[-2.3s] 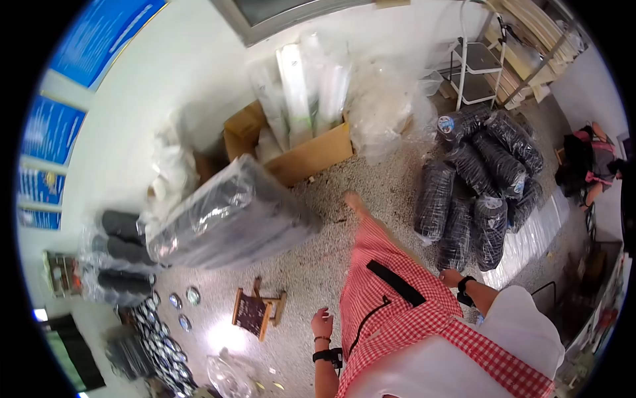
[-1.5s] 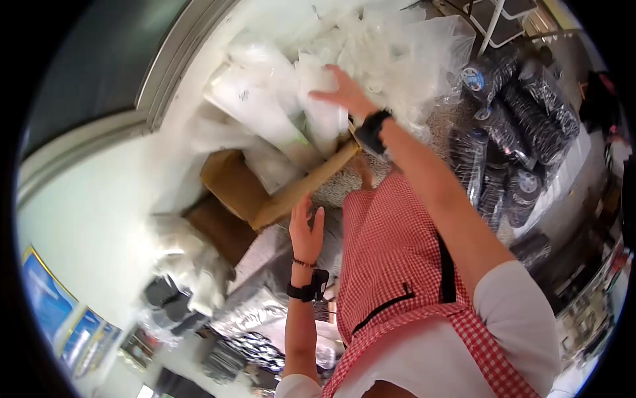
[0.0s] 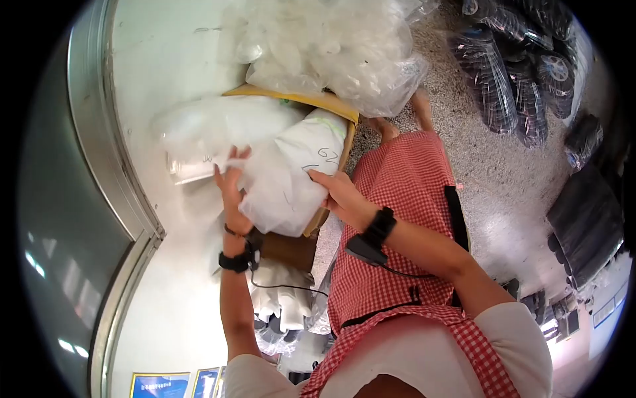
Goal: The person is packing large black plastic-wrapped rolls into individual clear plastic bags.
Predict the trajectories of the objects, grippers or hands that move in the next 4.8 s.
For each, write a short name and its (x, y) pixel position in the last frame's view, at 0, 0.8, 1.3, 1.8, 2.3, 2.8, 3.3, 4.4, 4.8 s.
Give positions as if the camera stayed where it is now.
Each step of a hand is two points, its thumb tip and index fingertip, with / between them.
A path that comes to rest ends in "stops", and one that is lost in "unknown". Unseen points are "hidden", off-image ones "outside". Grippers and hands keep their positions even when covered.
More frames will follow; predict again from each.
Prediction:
bundle of clear plastic bags marked 62: (298, 164) (388, 257) (441, 229) (456, 178) (455, 183) (455, 183) (456, 187) (460, 187) (461, 193)
green tie string: (326, 122) (362, 207) (423, 190) (464, 194) (461, 196) (461, 196) (454, 191) hidden hidden
left hand: (257, 177)/(251, 157) (402, 297)/(394, 269) (467, 299)/(458, 279) (498, 253)/(494, 244) (541, 271)/(541, 268) (511, 257)/(513, 253) (467, 190)/(459, 193) (462, 208)/(457, 204) (478, 193)/(471, 192)
right hand: (312, 169)/(307, 171) (461, 299)/(460, 286) (481, 256)/(472, 230) (494, 236)/(492, 226) (559, 242)/(562, 235) (514, 216)/(514, 216) (457, 187)/(457, 188) (517, 207)/(517, 202) (484, 182)/(480, 176)

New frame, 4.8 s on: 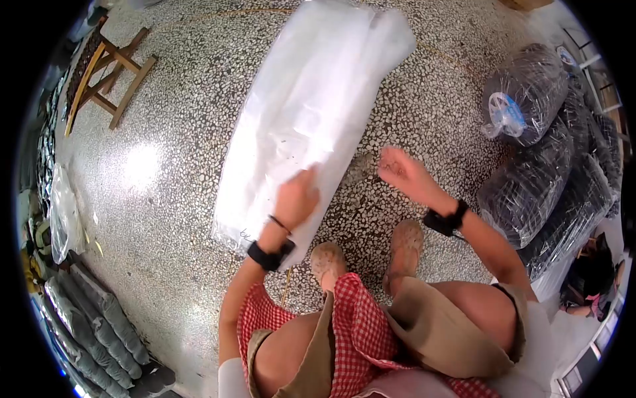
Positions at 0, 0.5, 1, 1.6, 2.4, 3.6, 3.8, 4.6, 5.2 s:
bundle of clear plastic bags marked 62: (303, 124) (332, 129) (313, 139) (311, 139) (373, 147) (134, 154) (188, 162) (215, 193) (210, 201)
left hand: (316, 189)/(314, 160) (315, 169)/(312, 135) (194, 174)/(188, 151) (225, 161)/(199, 162) (215, 171)/(205, 165) (225, 138)/(212, 128) (313, 196)/(307, 178) (294, 233)/(289, 231) (280, 230)/(280, 230)
right hand: (381, 170)/(382, 157) (391, 159)/(391, 156) (429, 144)/(429, 137) (300, 131)/(286, 136) (526, 184)/(518, 174) (408, 209)/(394, 203) (404, 214)/(389, 207) (300, 166)/(303, 169) (298, 178)/(304, 172)

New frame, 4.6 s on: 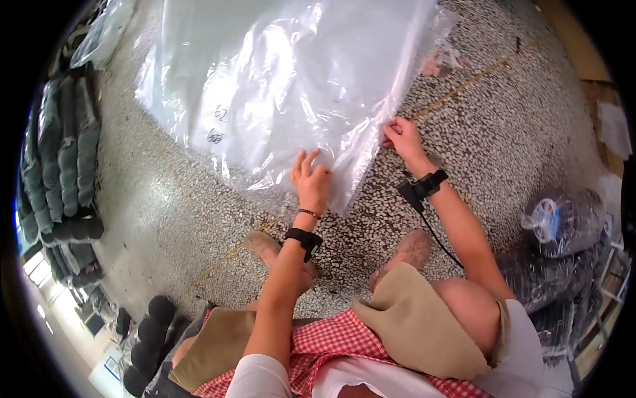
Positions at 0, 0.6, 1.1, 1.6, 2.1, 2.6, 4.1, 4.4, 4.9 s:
bundle of clear plastic bags marked 62: (288, 85) (287, 85) (285, 91) (289, 68) (294, 61) (288, 68) (275, 58) (291, 81) (309, 86)
left hand: (329, 173)/(329, 168) (330, 160)/(329, 160) (341, 155)/(340, 155) (281, 146)/(284, 134) (350, 144)/(340, 148) (300, 125)/(299, 126) (306, 132)/(304, 129) (332, 148)/(323, 148) (351, 152)/(341, 151)
right hand: (383, 122)/(383, 127) (385, 130)/(390, 129) (368, 138)/(367, 148) (375, 131)/(378, 132) (363, 125)/(365, 129) (381, 129)/(378, 136) (375, 91)/(382, 96) (407, 117)/(410, 129) (417, 120)/(435, 108)

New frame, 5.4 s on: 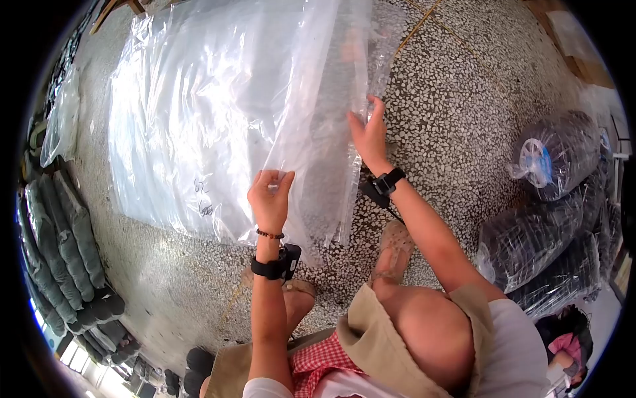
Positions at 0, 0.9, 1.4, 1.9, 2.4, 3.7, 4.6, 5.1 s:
bundle of clear plastic bags marked 62: (234, 119) (228, 117) (226, 120) (221, 120) (221, 123) (215, 152) (97, 201) (137, 229)
thin stack of clear plastic bags: hidden hidden hidden hidden hidden hidden (309, 86) (410, 62)
left hand: (290, 171)/(281, 175) (283, 168)/(279, 175) (278, 167)/(276, 172) (274, 164)/(271, 157) (285, 156)/(282, 157) (333, 180)/(332, 172) (88, 307)/(68, 279) (130, 314)/(107, 292)
right hand: (352, 110)/(367, 96) (321, 112)/(337, 88) (323, 102)/(330, 97) (296, 113)/(318, 95) (315, 106)/(320, 107) (334, 120)/(329, 122) (411, 88)/(412, 85) (600, 113)/(598, 98)

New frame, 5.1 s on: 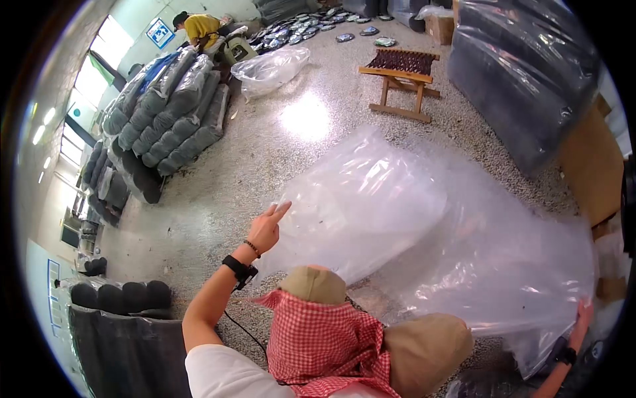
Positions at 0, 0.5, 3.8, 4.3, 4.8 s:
bundle of clear plastic bags marked 62: (353, 209) (356, 205) hidden (340, 205) (337, 208)
thin stack of clear plastic bags: (487, 254) (612, 243) (470, 227) stops

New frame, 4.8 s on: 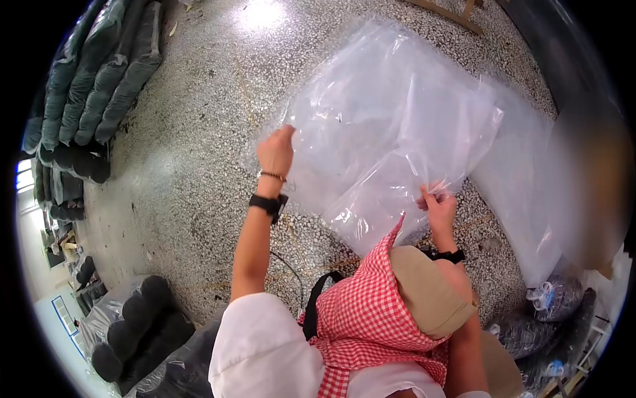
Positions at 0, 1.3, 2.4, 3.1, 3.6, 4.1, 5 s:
bundle of clear plastic bags marked 62: (383, 134) (379, 130) (247, 122) (190, 65) outside stops
thin stack of clear plastic bags: (522, 179) (522, 179) (522, 179) (522, 179) (522, 179) (522, 179) (495, 170)
left hand: (289, 131)/(291, 129) (293, 101)/(293, 109) (260, 185)/(258, 172) (196, 83)/(202, 75) outside (458, 120)/(431, 104) (373, 55)/(384, 27)
right hand: (421, 185)/(421, 188) (435, 194)/(454, 191) (377, 183)/(372, 168) (584, 289)/(590, 275) unknown

